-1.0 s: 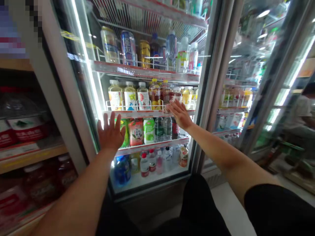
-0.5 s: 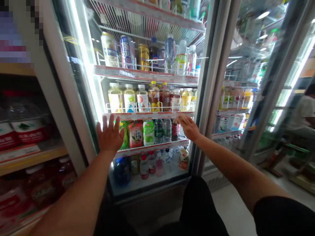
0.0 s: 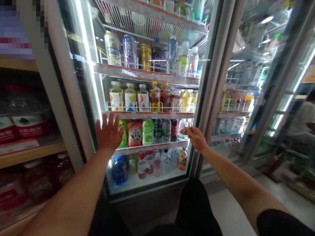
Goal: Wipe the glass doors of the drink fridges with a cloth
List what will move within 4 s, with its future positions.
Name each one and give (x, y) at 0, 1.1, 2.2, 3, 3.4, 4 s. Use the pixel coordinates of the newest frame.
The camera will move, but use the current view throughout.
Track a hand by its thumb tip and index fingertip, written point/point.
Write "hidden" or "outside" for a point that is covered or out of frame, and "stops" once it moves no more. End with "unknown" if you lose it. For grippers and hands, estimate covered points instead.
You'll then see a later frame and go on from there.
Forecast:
small crumpled cloth: (185, 131) (150, 131) (130, 143) (154, 131) (177, 131) (174, 140)
right hand: (188, 133)/(184, 129) (154, 135)/(149, 130) (132, 148)/(129, 145) (158, 134)/(152, 129) (180, 137)/(175, 131) (178, 143)/(174, 138)

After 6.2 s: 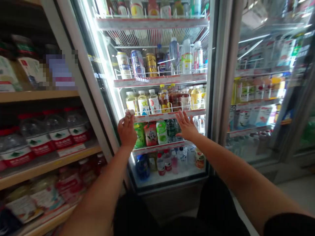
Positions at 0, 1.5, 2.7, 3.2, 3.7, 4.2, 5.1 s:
small crumpled cloth: (129, 115) (159, 95) (166, 117) (154, 110) (144, 103) (128, 109) (135, 137)
left hand: (132, 126)/(134, 115) (155, 108)/(162, 100) (160, 125)/(168, 121) (153, 120)/(157, 113) (143, 113)/(147, 108) (129, 117)/(132, 112) (135, 140)/(136, 136)
right hand: (176, 134)/(175, 113) (177, 135)/(175, 114) (180, 117)/(184, 104) stops

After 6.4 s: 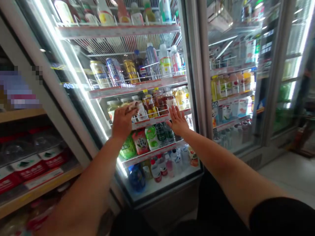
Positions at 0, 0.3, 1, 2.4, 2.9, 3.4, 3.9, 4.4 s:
small crumpled cloth: (133, 107) (157, 127) (147, 95) (123, 128) (118, 118) (113, 108) (108, 98) (142, 98)
left hand: (132, 117)/(138, 111) (150, 130)/(158, 130) (144, 107)/(150, 100) (118, 135)/(126, 129) unknown

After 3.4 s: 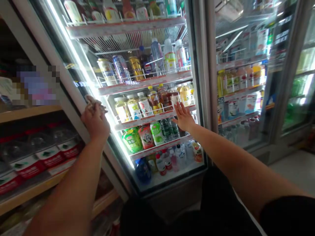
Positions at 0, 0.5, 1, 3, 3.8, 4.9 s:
small crumpled cloth: (121, 104) (116, 94) (147, 94) (126, 137) (125, 124) hidden

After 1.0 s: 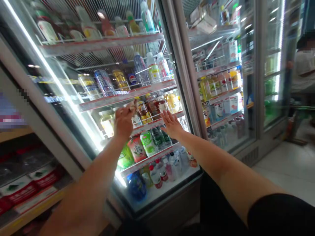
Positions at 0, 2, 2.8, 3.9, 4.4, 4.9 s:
small crumpled cloth: (133, 106) (113, 154) (111, 140) hidden (140, 118) (152, 111)
left hand: (131, 118)/(137, 111) (115, 165)/(122, 154) (110, 147)/(116, 140) unknown

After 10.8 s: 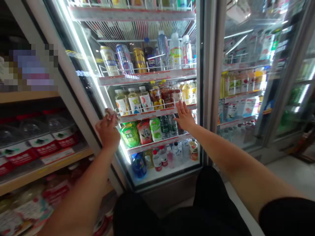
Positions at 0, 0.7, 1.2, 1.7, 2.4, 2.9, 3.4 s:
small crumpled cloth: hidden (145, 128) (141, 117) (146, 117) (141, 123) (134, 114) (138, 110)
right hand: (176, 118)/(176, 102) (176, 118)/(175, 103) (176, 118)/(176, 103) (153, 129)/(144, 123) (147, 121)/(143, 122) (144, 119)/(134, 114) (139, 116)/(136, 112)

